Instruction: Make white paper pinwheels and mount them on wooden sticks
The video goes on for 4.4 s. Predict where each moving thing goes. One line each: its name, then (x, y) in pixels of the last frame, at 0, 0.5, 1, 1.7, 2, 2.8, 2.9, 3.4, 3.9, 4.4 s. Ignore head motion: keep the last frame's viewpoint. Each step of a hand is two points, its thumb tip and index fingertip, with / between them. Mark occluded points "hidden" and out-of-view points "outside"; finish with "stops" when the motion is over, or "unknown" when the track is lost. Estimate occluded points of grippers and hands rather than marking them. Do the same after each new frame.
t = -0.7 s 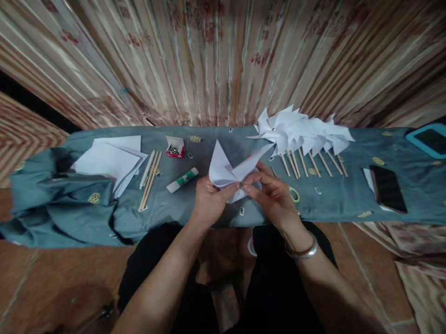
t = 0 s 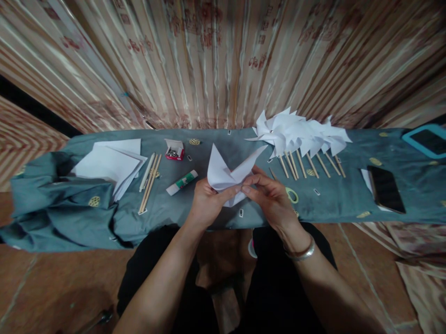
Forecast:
white paper pinwheel: (233, 181) (233, 181) (239, 184) (241, 186) (241, 186) (238, 188) (238, 188) (237, 187) (236, 187) (232, 187)
left hand: (245, 188)/(239, 181) (245, 188)/(238, 180) (249, 193)/(240, 185) (247, 193)/(240, 188) (246, 191)/(239, 187) (246, 192)/(239, 186) (246, 192)/(239, 187) (243, 190)/(238, 183) (244, 191)/(237, 183) (237, 191)/(231, 187)
right hand: (240, 188)/(243, 187) (241, 187)/(251, 166) (244, 194)/(248, 188) (245, 195)/(246, 191) (245, 195)/(247, 191) (246, 194)/(247, 189) (246, 194)/(247, 189) (242, 191)/(242, 188) (241, 190)/(240, 188) (234, 190)/(231, 187)

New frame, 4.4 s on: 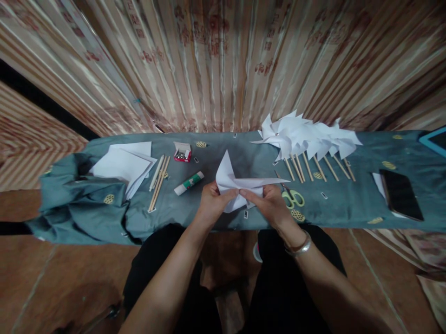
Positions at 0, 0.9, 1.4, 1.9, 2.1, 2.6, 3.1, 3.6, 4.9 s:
white paper pinwheel: (237, 188) (246, 182) (247, 182) (245, 190) (242, 202) (263, 202) (269, 195) stops
wooden stick: (158, 183) (157, 183) (156, 183) (176, 170) (200, 171) (242, 188) (247, 191) (250, 192) hidden
left hand: (242, 191)/(236, 188) (175, 166)/(178, 164) (164, 175)/(165, 176) (177, 163)/(176, 162) (208, 174)/(203, 173) (245, 191)/(239, 192) (254, 199)/(243, 195) stops
right hand: (239, 191)/(236, 188) (248, 184)/(245, 178) (251, 183)/(248, 177) (249, 191)/(246, 190) (246, 202)/(245, 202) (267, 204)/(266, 199) (274, 197)/(275, 191) (274, 197)/(275, 190) (278, 192)/(275, 191)

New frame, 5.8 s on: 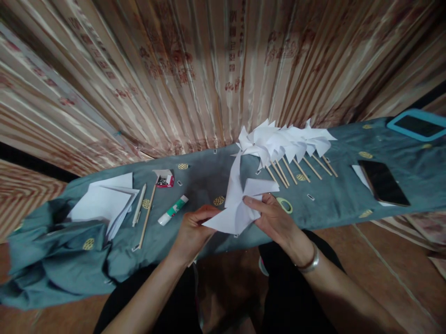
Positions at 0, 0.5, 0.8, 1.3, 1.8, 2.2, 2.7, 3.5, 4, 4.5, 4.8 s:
white paper pinwheel: (240, 201) (245, 200) (248, 200) (240, 207) (232, 229) (243, 226) (245, 224) (235, 200) (222, 220) (216, 233) (217, 233)
wooden stick: (211, 238) (226, 223) (222, 224) (219, 231) (220, 222) (226, 225) (229, 225) (219, 255) (214, 270) (218, 287) (219, 286)
left hand: (231, 224)/(227, 218) (224, 226)/(229, 221) (221, 227)/(225, 222) (224, 229)/(225, 223) (226, 228)/(220, 232) (234, 229)/(229, 224) (234, 230)/(230, 223) (228, 224)/(224, 219) (222, 251)/(218, 246) (226, 266)/(216, 255) (221, 263)/(218, 255)

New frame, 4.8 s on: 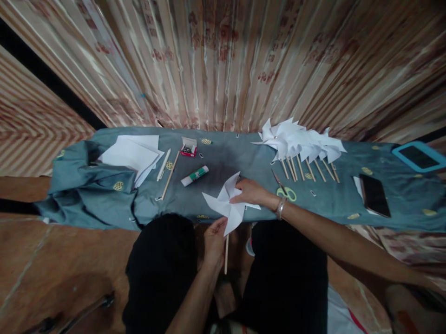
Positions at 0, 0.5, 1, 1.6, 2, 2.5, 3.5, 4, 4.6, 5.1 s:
wooden stick: (227, 238) (227, 240) (228, 240) (230, 238) (230, 238) (231, 237) (237, 237) (239, 235) (228, 234) (223, 234)
left hand: (233, 222)/(228, 218) (232, 224)/(232, 223) (233, 223)/(233, 222) (234, 223)/(235, 224) (234, 222)/(234, 225) (234, 222)/(234, 225) (237, 225)/(238, 226) (241, 224)/(239, 225) (232, 222)/(231, 223) (229, 222)/(229, 225)

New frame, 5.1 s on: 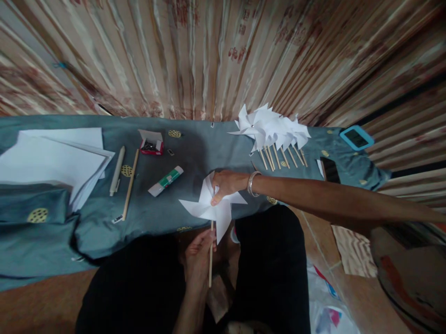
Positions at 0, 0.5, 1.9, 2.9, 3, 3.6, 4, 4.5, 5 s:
wooden stick: (211, 245) (216, 244) (223, 244) stops
left hand: (216, 231)/(215, 231) (219, 234)/(219, 235) (225, 235)/(224, 235) (228, 238)/(224, 236) (227, 238)/(224, 236) (225, 239)/(223, 237) (225, 239)/(223, 238) (226, 241)/(224, 239) (230, 240)/(226, 236)
right hand: (213, 206)/(215, 196) (213, 207)/(216, 195) (213, 205)/(216, 196) (212, 206)/(216, 195) (213, 206)/(216, 195) (213, 206)/(218, 195) (213, 205)/(216, 197) (213, 206)/(219, 199) (226, 170)/(228, 180)

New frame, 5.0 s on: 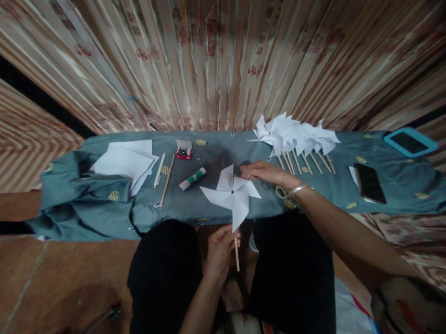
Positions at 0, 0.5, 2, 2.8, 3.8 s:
white paper pinwheel: (232, 192) (237, 136) (236, 129) (249, 139) (243, 135)
wooden stick: (235, 235) (241, 182) (240, 162) (246, 172) (242, 167)
left hand: (241, 229)/(239, 227) (250, 177)/(244, 177) (245, 164)/(240, 163) (252, 178)/(246, 175) (248, 174)/(242, 171)
right hand: (240, 169)/(244, 180) (280, 144)/(269, 153) (237, 177)/(239, 187) (274, 144)/(272, 148) (260, 152)/(259, 161)

